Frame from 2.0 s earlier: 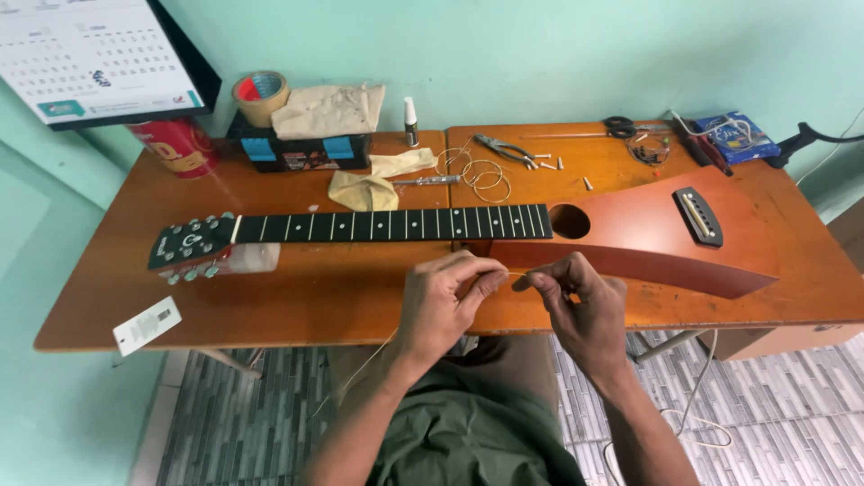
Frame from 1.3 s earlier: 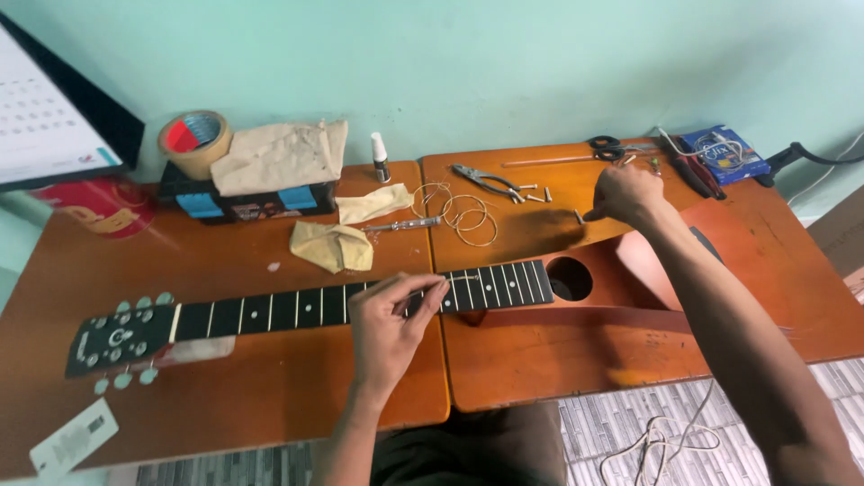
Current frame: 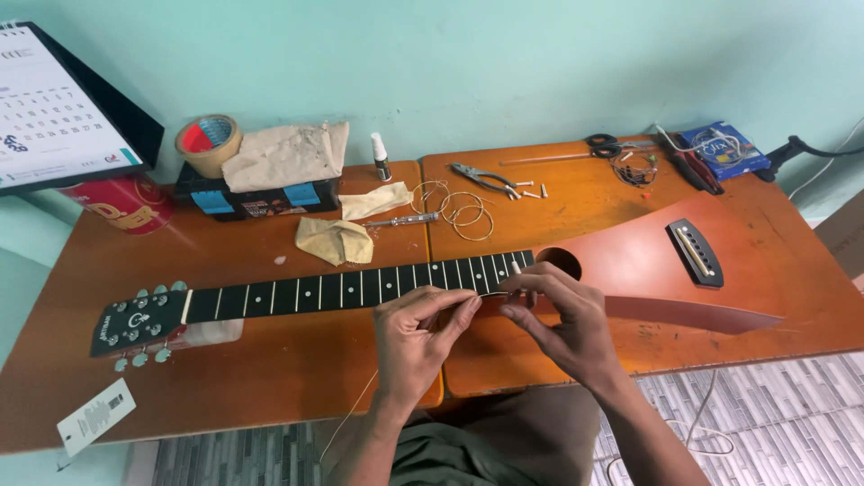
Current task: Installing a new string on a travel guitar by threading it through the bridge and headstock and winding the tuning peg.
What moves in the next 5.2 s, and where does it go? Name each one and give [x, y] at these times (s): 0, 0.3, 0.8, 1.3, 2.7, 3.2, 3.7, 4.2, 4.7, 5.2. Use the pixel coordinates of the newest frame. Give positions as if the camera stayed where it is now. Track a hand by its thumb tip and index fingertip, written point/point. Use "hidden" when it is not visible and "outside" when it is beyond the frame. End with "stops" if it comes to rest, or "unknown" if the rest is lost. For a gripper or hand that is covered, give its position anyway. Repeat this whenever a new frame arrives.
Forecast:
bronze guitar string: [377, 371] [388, 391] [516, 330] [485, 349] [561, 282] [565, 284] [554, 293] [553, 299] [551, 300] [546, 300]
white bridge pin: [514, 269] [532, 292] [560, 312] [668, 287] [752, 263] [734, 262] [734, 262] [720, 263] hidden hidden
left hand: [480, 302]/[480, 294] [500, 323]/[500, 315] [518, 337]/[517, 334] [625, 297]/[622, 297] [685, 253]/[696, 257] [693, 254]/[681, 270] [693, 257]/[676, 270] [696, 259]/[684, 273] [692, 256]/[688, 268] [691, 258]/[688, 264]
right hand: [499, 308]/[504, 292] [525, 308]/[520, 308] [534, 320]/[532, 328] [653, 291]/[634, 292] [734, 259]/[744, 245] [721, 260]/[728, 245] [719, 264]/[726, 254] [718, 269]/[713, 270] [703, 265]/[699, 264] [706, 265]/[695, 264]

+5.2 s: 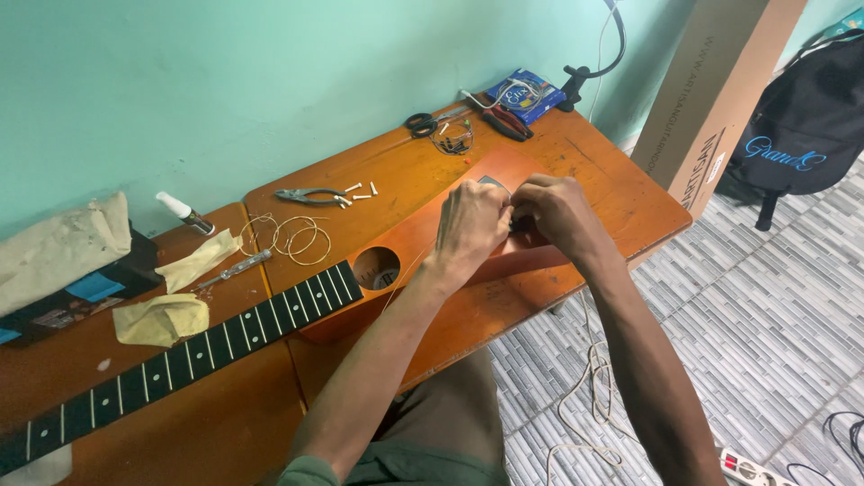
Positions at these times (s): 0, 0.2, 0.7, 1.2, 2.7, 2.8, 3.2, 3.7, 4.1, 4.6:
bronze guitar string: [391, 296] [394, 297] [391, 292] [373, 263] [124, 372] [123, 372] [174, 376] [188, 373] [227, 374] [225, 376]
left hand: [503, 209]/[503, 214] [503, 210]/[500, 218] [495, 206]/[499, 210] [471, 202]/[478, 194] outside outside outside outside outside outside

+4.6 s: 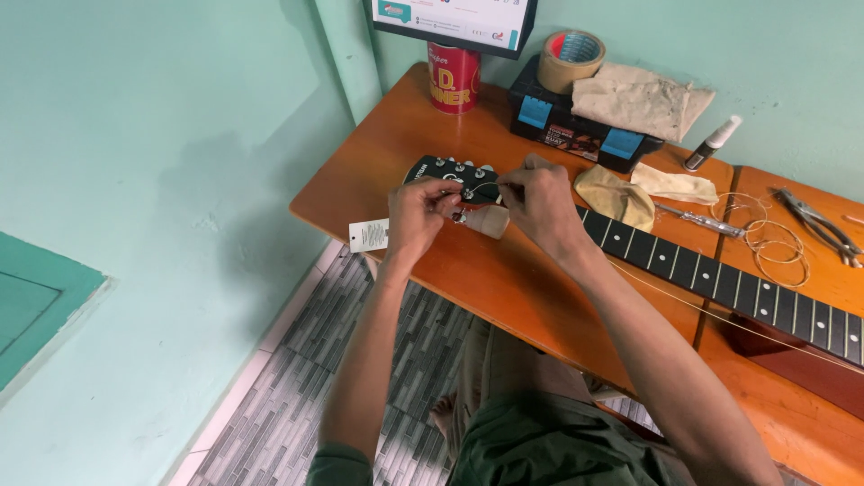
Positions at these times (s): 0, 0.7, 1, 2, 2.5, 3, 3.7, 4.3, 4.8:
bronze guitar string: [702, 311] [707, 314] [710, 325] [714, 302] [719, 309] [711, 298] [715, 284] [721, 292] [723, 292]
left hand: [455, 197]/[464, 187] [462, 195]/[468, 186] [465, 194]/[468, 185] [462, 191]/[467, 190] [461, 189]/[470, 187] [457, 190]/[462, 191] [462, 211]/[453, 204] [463, 209]/[466, 230] [464, 209]/[452, 211]
right hand: [509, 186]/[500, 180] [498, 199]/[494, 195] [497, 208]/[492, 205] [516, 206]/[513, 202] [508, 214]/[505, 208] [504, 208]/[505, 200] [514, 205]/[516, 200] [513, 208]/[514, 204] [512, 206]/[510, 197]

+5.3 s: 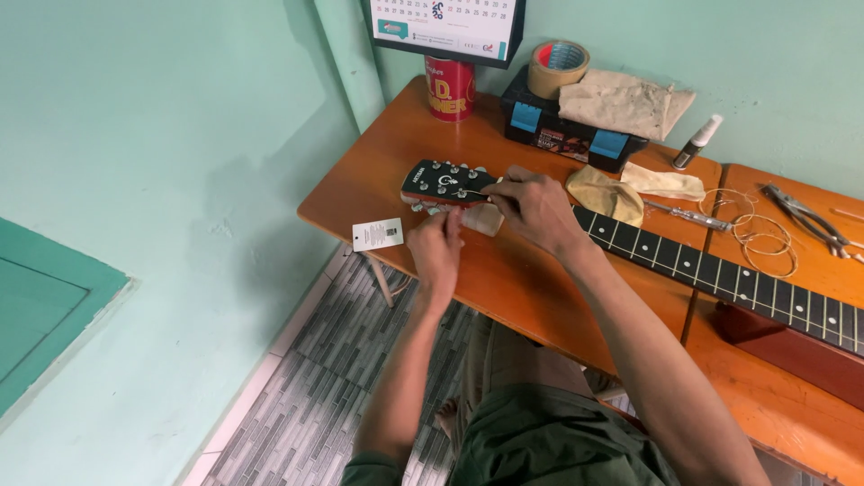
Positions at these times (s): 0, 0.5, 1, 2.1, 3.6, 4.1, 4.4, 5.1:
left hand: [459, 212]/[461, 224] [472, 216]/[454, 215] [450, 208]/[465, 220] [458, 211]/[458, 220] [456, 198]/[451, 195] [451, 197]/[453, 191] [451, 205]/[446, 205] [446, 209]/[460, 221]

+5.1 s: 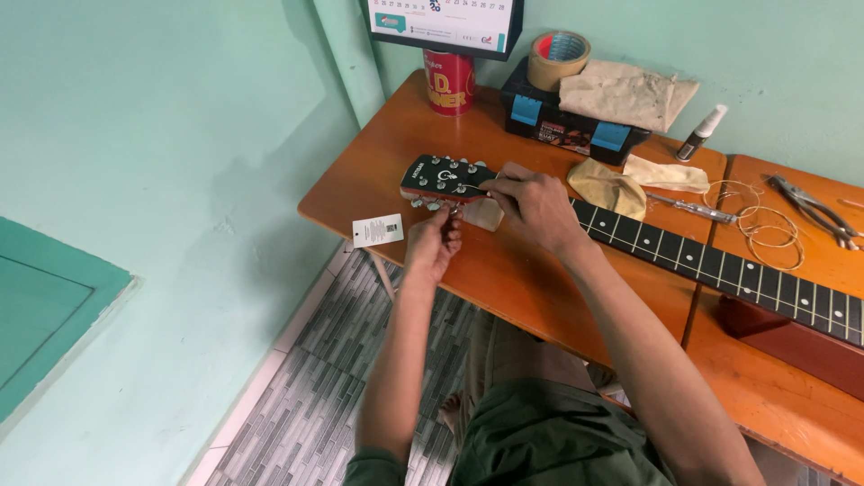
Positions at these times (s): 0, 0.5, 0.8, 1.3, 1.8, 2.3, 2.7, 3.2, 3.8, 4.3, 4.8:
bronze guitar string: [698, 273] [698, 271] [699, 273] [696, 265] [716, 273] [726, 276] stops
left hand: [445, 205]/[460, 216] [457, 206]/[461, 227] [446, 204]/[463, 215] [461, 210]/[461, 226] [449, 202]/[472, 217] [464, 216]/[444, 208] [447, 204]/[464, 218] [463, 213]/[450, 214] [442, 206]/[462, 219] [458, 208]/[450, 224] [449, 210]/[450, 213]
right hand: [495, 190]/[483, 188] [494, 189]/[484, 188] [496, 188]/[485, 188] [545, 207]/[541, 205] [588, 227]/[579, 228] stops

